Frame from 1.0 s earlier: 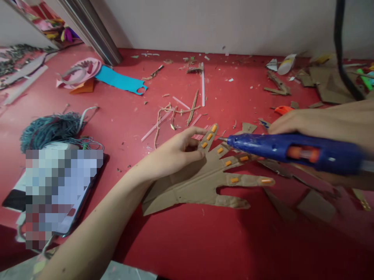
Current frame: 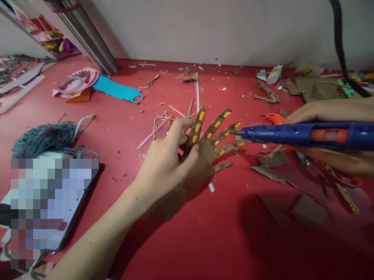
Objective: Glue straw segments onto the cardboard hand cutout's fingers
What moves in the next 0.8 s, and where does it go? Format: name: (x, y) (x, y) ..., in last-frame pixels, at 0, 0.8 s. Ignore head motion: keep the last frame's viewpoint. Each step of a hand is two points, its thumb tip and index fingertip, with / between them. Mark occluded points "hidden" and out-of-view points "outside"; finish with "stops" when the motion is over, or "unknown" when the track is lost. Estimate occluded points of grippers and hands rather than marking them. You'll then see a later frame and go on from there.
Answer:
cardboard hand cutout with orange straw segments: (199, 165) (217, 144)
left hand: (195, 148)/(197, 128) (200, 156)/(212, 138)
right hand: (299, 148)/(285, 135) (308, 147)/(297, 138)

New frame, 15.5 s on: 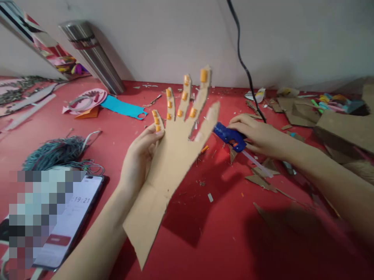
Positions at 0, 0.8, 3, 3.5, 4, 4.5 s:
cardboard hand cutout with orange straw segments: (172, 159) (207, 189) (211, 192) (212, 207) (209, 216) (209, 211)
blue hot glue gun: (229, 136) (225, 126) stops
left hand: (165, 132)/(171, 124) (206, 161)/(204, 148) (208, 170)/(213, 155) (215, 177)/(220, 160) (214, 184)/(221, 163) (212, 182)/(220, 165)
right hand: (236, 140)/(224, 135) (247, 117)/(237, 115) (251, 160)/(251, 168) (233, 170)/(225, 170) (231, 177)/(223, 176) (230, 169)/(224, 172)

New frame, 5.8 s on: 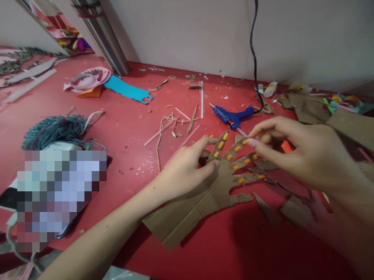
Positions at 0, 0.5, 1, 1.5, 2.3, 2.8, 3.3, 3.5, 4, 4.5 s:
cardboard hand cutout with orange straw segments: (210, 191) (211, 192) (211, 196) (209, 190) (208, 184) (209, 181) (209, 187) (209, 186) (209, 185) (202, 165)
left hand: (216, 163)/(221, 146) (215, 166)/(224, 149) (215, 170)/(224, 152) (216, 163)/(222, 145) (218, 157)/(217, 143) (220, 157)/(217, 142) (219, 157)/(218, 143) (220, 157)/(218, 144) (217, 156)/(217, 142) (204, 139)/(198, 126)
right hand: (249, 142)/(249, 140) (230, 158)/(224, 157) (236, 156)/(224, 158) (237, 150)/(235, 154) (263, 126)/(273, 128) (242, 151)/(236, 152) (248, 150)/(242, 159) (243, 150)/(240, 157) (230, 171)/(230, 178) (329, 142)/(344, 123)

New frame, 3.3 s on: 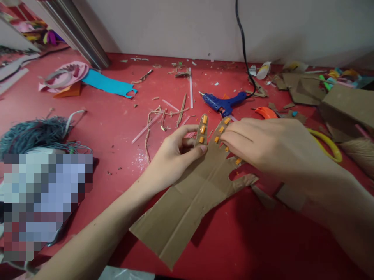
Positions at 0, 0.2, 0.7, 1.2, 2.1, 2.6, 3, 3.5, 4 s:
cardboard hand cutout with orange straw segments: (200, 180) (200, 180) (199, 178) (191, 159) (237, 172) (239, 180) (232, 171) (214, 150) (228, 175)
left hand: (208, 148)/(207, 134) (209, 149)/(207, 135) (206, 148)/(206, 133) (190, 130)/(184, 117) (229, 154)/(211, 135) (237, 171)/(229, 164) (230, 162)/(223, 158) (208, 141)/(202, 136) (225, 163)/(220, 156)
right hand: (238, 138)/(233, 148) (233, 138)/(232, 146) (220, 162)/(221, 169) (324, 122)/(341, 98) (280, 171)/(264, 172) (275, 173)/(256, 175) (282, 167)/(272, 179) (275, 172)/(281, 181) (278, 166)/(262, 170)

